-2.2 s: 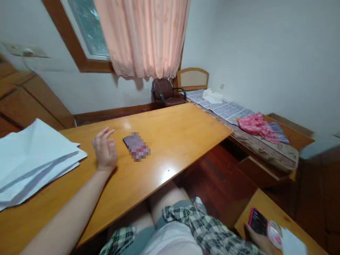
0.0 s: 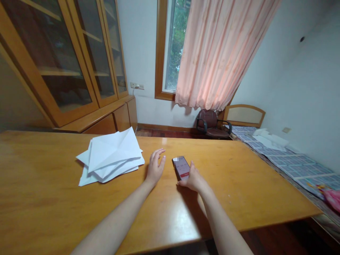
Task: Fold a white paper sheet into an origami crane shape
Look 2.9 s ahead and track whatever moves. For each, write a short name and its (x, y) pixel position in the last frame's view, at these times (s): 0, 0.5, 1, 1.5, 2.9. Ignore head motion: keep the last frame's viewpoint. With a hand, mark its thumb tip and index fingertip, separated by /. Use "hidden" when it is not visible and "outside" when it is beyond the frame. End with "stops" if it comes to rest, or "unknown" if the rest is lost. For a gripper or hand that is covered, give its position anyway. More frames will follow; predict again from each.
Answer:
smartphone with lit screen: (182, 169) (186, 168) (191, 169) (200, 182) (327, 234)
left hand: (164, 157)/(165, 152) (174, 161)/(178, 163) (185, 168)/(190, 168) (191, 176)/(197, 178) (168, 158)/(177, 159)
right hand: (179, 183)/(192, 162) (183, 182)/(198, 162) (183, 187)/(203, 167) (213, 188)/(201, 181) outside/(314, 225)

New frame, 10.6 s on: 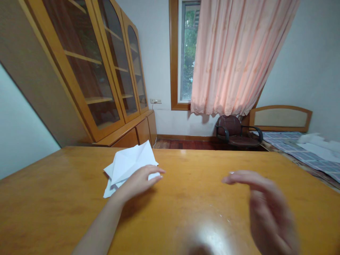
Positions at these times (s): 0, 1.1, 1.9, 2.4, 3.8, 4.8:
square white paper sheet: (134, 161) (151, 152) (193, 185) (189, 191) (189, 189) (191, 187)
left hand: (159, 177)/(164, 176) (145, 168)/(155, 156) (192, 192)/(193, 189) (186, 201)/(188, 186) (189, 201)/(189, 187) (168, 222)/(182, 190)
right hand: (243, 206)/(231, 185) (197, 192)/(198, 183) (206, 181)/(205, 179) (213, 182)/(207, 174) (209, 197)/(199, 192) (212, 191)/(205, 186)

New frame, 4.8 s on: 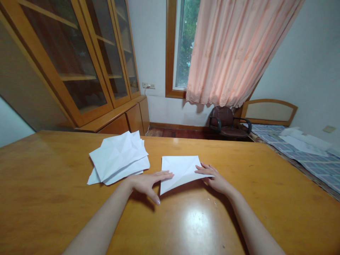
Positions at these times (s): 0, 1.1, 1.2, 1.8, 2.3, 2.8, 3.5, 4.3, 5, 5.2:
left hand: (157, 207)/(173, 177) (166, 167)/(157, 175) (165, 168)/(158, 177) (164, 167)/(159, 175) (165, 168)/(160, 174) (166, 168)/(160, 174) (166, 167)/(160, 173) (165, 167)/(165, 163) (175, 179)/(172, 165) (177, 180)/(173, 165)
right hand: (202, 177)/(195, 173) (200, 169)/(206, 180) (200, 169)/(206, 178) (200, 167)/(203, 175) (200, 169)/(202, 171) (201, 169)/(204, 164) (201, 169)/(202, 167) (201, 169)/(201, 168) (201, 169)/(202, 169) (197, 170)/(196, 167)

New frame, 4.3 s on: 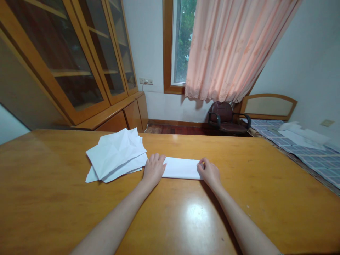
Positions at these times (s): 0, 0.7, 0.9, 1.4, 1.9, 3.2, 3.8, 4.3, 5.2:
left hand: (164, 164)/(164, 159) (175, 175)/(172, 162) (176, 176)/(172, 161) (179, 176)/(175, 162) (173, 178)/(173, 163) (165, 180)/(169, 165) (173, 174)/(174, 164) (174, 174)/(173, 164) (173, 180)/(173, 164)
right hand: (200, 165)/(200, 164) (200, 165)/(201, 165) (196, 166)/(195, 163) (183, 173)/(188, 161) (201, 172)/(204, 161) unknown

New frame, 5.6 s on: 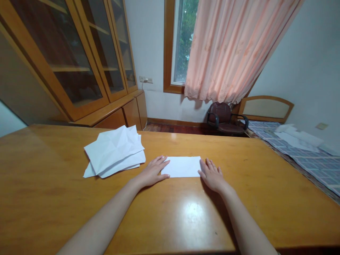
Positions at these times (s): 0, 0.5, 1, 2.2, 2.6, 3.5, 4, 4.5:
square white paper sheet: (183, 166) (183, 167) (181, 164) (178, 171) (178, 170) (182, 168) (183, 172) (181, 174)
left hand: (169, 177)/(170, 162) (168, 176)/(170, 162) (164, 166)/(168, 159) (176, 188)/(179, 175) (175, 189)/(180, 174) (176, 174)/(180, 174) (176, 172)/(171, 167) (175, 176)/(170, 168)
right hand: (200, 171)/(202, 161) (208, 167)/(208, 157) (193, 178)/(191, 167) (190, 191)/(185, 179) (186, 193)/(182, 181) (193, 174)/(191, 176) (189, 169)/(192, 175) (188, 171)/(191, 173)

